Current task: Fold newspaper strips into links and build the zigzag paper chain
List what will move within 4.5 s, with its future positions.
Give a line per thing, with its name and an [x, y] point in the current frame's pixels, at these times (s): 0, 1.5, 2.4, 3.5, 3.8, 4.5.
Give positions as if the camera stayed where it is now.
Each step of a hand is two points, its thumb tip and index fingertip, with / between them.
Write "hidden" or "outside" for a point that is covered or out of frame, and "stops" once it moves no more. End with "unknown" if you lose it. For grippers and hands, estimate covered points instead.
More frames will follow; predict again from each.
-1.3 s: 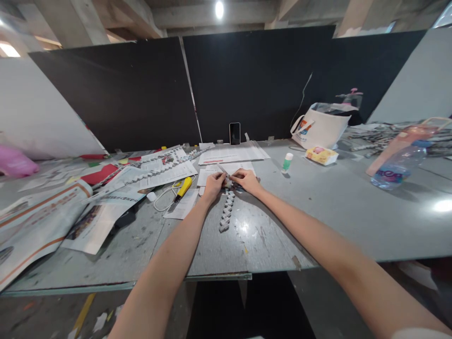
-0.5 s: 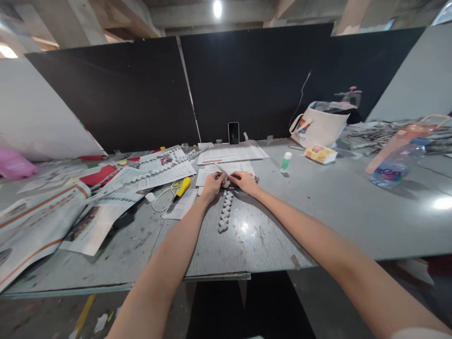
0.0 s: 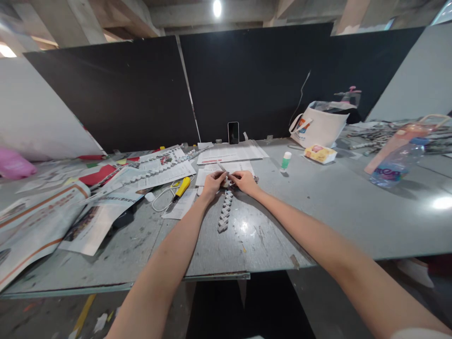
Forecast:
right hand: [227, 175]/[230, 183] [231, 176]/[224, 168] [230, 172]/[227, 172] [231, 173]/[233, 178] [229, 175]/[230, 180] [227, 177]/[227, 174]

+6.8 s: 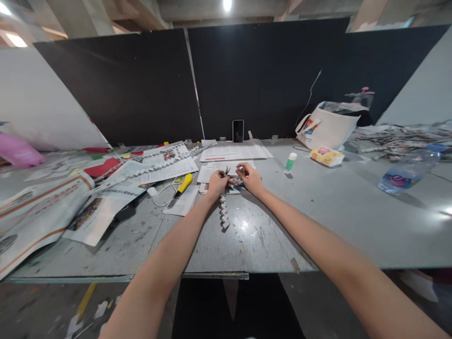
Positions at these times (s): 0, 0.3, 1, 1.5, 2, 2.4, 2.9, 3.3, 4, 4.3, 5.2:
zigzag newspaper chain: [223, 204] [223, 199] [229, 204] [230, 205] stops
left hand: [233, 176]/[227, 174] [226, 165]/[231, 168] [232, 170]/[230, 169] [232, 168]/[230, 169] [233, 169]/[230, 169] [233, 169]/[230, 169] [235, 171]/[232, 169] stops

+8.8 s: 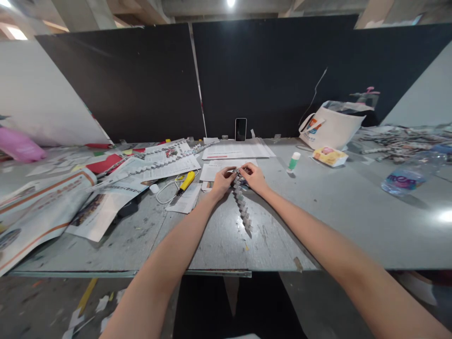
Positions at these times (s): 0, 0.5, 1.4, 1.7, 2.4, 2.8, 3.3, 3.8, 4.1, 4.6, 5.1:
zigzag newspaper chain: [241, 202] [243, 201] [243, 202] [243, 200] [231, 204] stops
left hand: [240, 173]/[237, 169] [240, 173]/[237, 168] [241, 173]/[238, 169] [240, 174]/[237, 169] [233, 174]/[236, 172] [232, 176]/[236, 176] [232, 177]/[235, 180] [232, 178]/[235, 174] stops

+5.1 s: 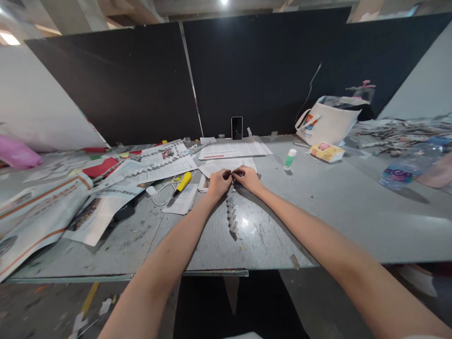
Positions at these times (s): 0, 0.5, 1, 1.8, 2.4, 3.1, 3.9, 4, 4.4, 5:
left hand: [229, 177]/[233, 173] [230, 178]/[234, 175] [230, 178]/[234, 176] [229, 177]/[233, 175] [230, 177]/[234, 174] [230, 176]/[233, 172] [230, 172]/[228, 168] [230, 171]/[228, 168] [232, 173]/[231, 170] [234, 169]/[232, 173]

